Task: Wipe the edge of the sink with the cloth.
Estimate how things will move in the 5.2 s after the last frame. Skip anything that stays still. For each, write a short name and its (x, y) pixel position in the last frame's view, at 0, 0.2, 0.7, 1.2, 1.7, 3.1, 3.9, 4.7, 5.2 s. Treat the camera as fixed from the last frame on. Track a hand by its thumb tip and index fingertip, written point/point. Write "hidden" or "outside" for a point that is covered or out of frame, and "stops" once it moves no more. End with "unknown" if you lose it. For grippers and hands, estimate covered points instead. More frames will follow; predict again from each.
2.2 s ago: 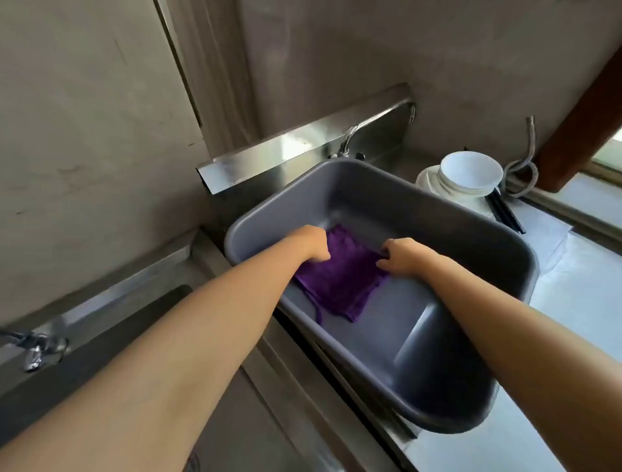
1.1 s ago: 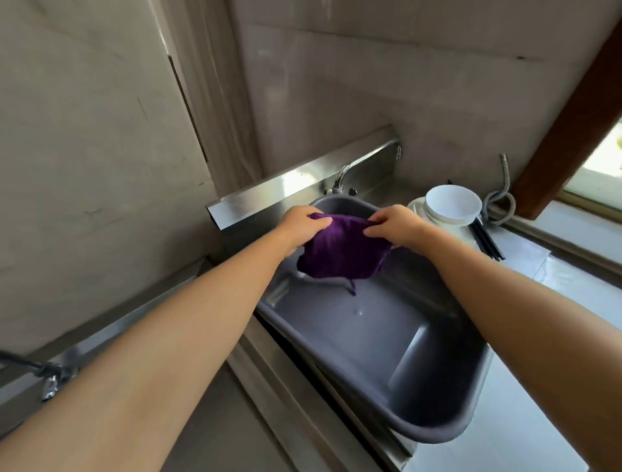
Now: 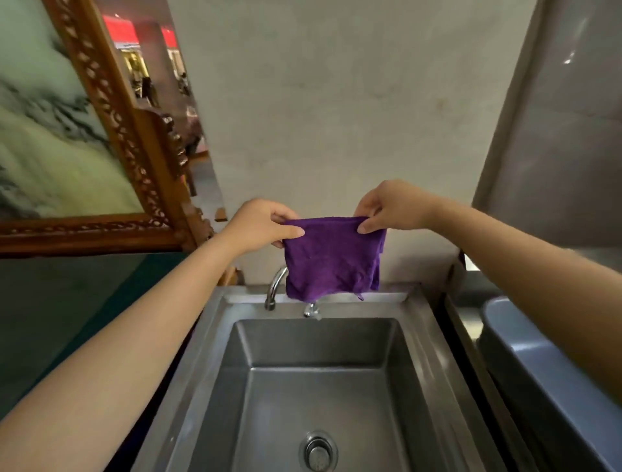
purple cloth: (333, 257) (274, 287) (199, 345) (201, 360) (220, 328) (219, 338) (275, 317) (230, 298) (251, 304)
left hand: (302, 232)/(304, 224) (241, 269)/(246, 259) (173, 335)/(178, 329) (178, 351)/(182, 346) (199, 316)/(202, 316) (206, 355)/(198, 341) (220, 331)/(211, 315) stops
right hand: (362, 226)/(357, 223) (297, 256)/(292, 252) (219, 320)/(221, 318) (222, 333)/(221, 335) (234, 301)/(235, 298) (215, 336)/(219, 319) (271, 313)/(271, 304) (226, 288)/(225, 280) (248, 299)/(246, 289)

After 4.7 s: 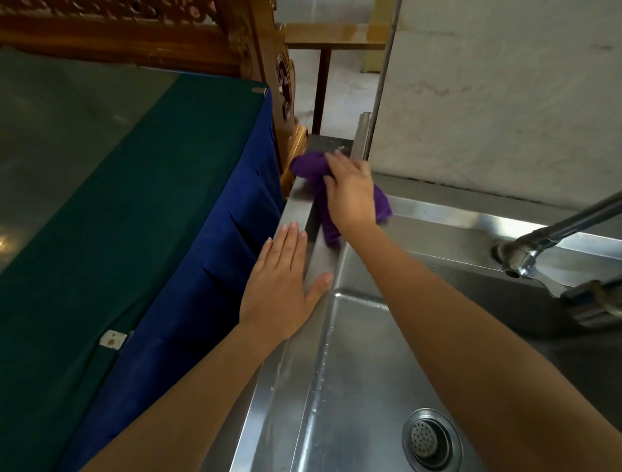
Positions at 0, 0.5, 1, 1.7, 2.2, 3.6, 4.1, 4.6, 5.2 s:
purple cloth: (332, 193) (372, 212) (316, 206) (348, 238) (335, 201) (290, 336) (253, 463) outside outside
left hand: (329, 272)/(300, 225) (327, 271)/(300, 226) (312, 293)/(292, 240) (315, 294)/(291, 241) (321, 292)/(293, 245) outside/(243, 381) outside outside outside
right hand: (329, 172)/(326, 153) (368, 202)/(366, 179) (303, 197)/(296, 181) (344, 220)/(340, 207) (326, 184)/(321, 172) (290, 331)/(292, 297) (254, 469)/(262, 419) outside outside

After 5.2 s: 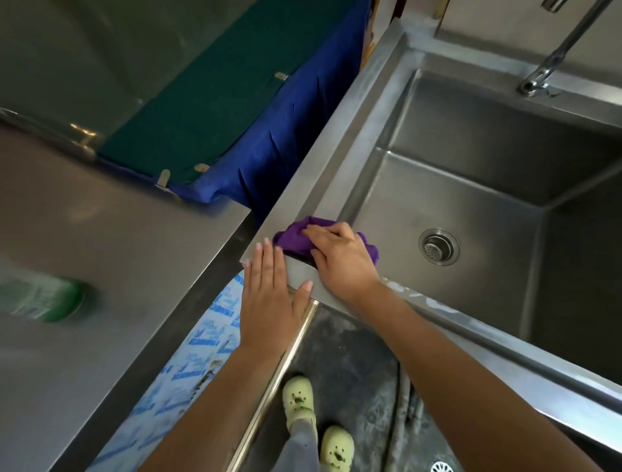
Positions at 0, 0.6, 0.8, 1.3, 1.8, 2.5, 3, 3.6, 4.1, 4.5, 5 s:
purple cloth: (316, 241) (333, 196) (306, 219) (353, 266) (351, 267) (434, 321) (540, 390) (500, 368) outside outside outside
left hand: (307, 277)/(276, 249) (293, 266)/(273, 235) (294, 266)/(269, 235) (295, 267)/(269, 234) (320, 274)/(308, 237) (387, 286)/(368, 257) (384, 292)/(368, 263) (392, 294)/(376, 261) (504, 350)/(488, 308) (541, 375)/(510, 343) (588, 389)/(548, 356)
right hand: (315, 246)/(304, 228) (338, 189)/(333, 163) (297, 217)/(292, 197) (341, 270)/(333, 262) (315, 256)/(318, 247) (379, 289)/(382, 272) (495, 337)/(496, 332) (454, 319)/(456, 328) (585, 377)/(580, 385) outside outside

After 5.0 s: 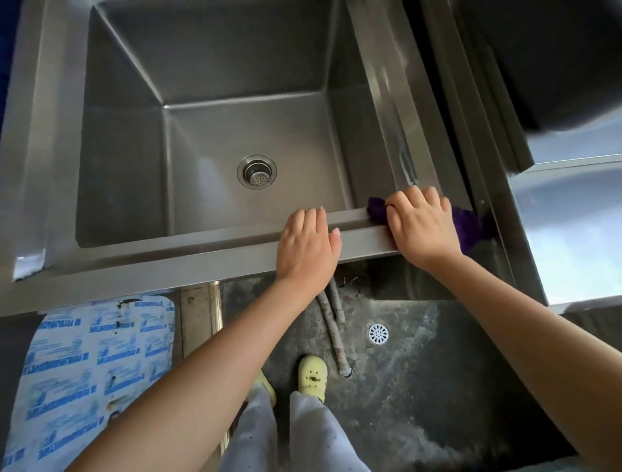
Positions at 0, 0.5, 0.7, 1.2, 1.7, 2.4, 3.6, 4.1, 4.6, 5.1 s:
purple cloth: (432, 224) (407, 233) (438, 224) (411, 232) (420, 229) (401, 177) (379, 121) (369, 91) (357, 47) (351, 23)
left hand: (331, 228)/(315, 218) (341, 224)/(324, 217) (341, 224)/(325, 220) (345, 229)/(332, 216) (344, 227)/(333, 214) (392, 171)/(392, 129) (392, 118)/(395, 98) (380, 87)/(387, 64) (371, 43)/(375, 22) (363, 17)/outside
right hand: (391, 207)/(394, 207) (367, 218)/(374, 222) (404, 206)/(408, 210) (396, 223)/(396, 206) (405, 202)/(406, 193) (406, 145)/(414, 130) (405, 98)/(415, 77) (387, 76)/(410, 50) (372, 37)/(393, 13) (372, 14)/outside

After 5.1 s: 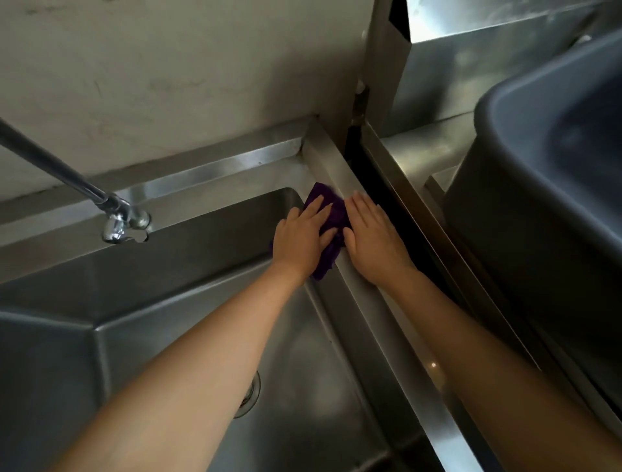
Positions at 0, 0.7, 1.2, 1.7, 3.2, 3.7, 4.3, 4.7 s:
purple cloth: (319, 229) (277, 208) (226, 175) (223, 186) (322, 231) (291, 165) (278, 235) (278, 201)
left hand: (333, 223)/(330, 197) (274, 186)/(270, 171) (200, 252)/(173, 217) (203, 244)/(164, 217) (248, 176)/(227, 146) (231, 182)/(211, 153) (231, 183)/(211, 151) (223, 181)/(209, 153)
right hand: (345, 226)/(350, 193) (259, 229)/(263, 168) (224, 185)/(218, 150) (222, 204)/(213, 174) (314, 250)/(311, 218) (291, 179)/(287, 156) (281, 223)/(286, 229) (271, 191)/(292, 184)

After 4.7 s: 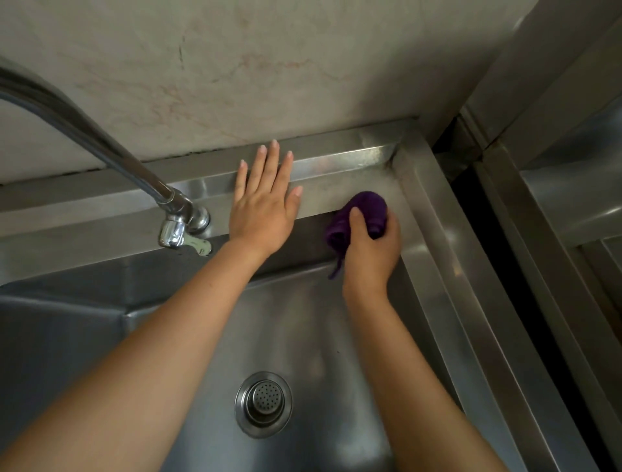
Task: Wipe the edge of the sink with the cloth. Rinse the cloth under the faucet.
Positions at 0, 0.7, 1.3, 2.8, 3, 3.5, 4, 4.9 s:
purple cloth: (358, 221) (382, 197) (430, 318) (146, 337) (128, 342) (115, 344) (131, 349) (132, 348)
metal faucet handle: (197, 244) (197, 244) (197, 244) (194, 242) (191, 242) (199, 234) (206, 231) (188, 249)
left hand: (296, 187)/(284, 149) (280, 203)/(256, 170) (281, 209)/(265, 173) (125, 328)/(158, 314) (100, 329)/(139, 320) (78, 337)/(116, 329) (95, 341)/(133, 333) (107, 332)/(142, 331)
right hand: (355, 209)/(376, 201) (376, 206)/(375, 184) (417, 338)/(422, 295) (154, 223)/(181, 243) (147, 219)/(173, 251) (153, 224)/(175, 224) (165, 226)/(183, 221) (147, 323)/(144, 312)

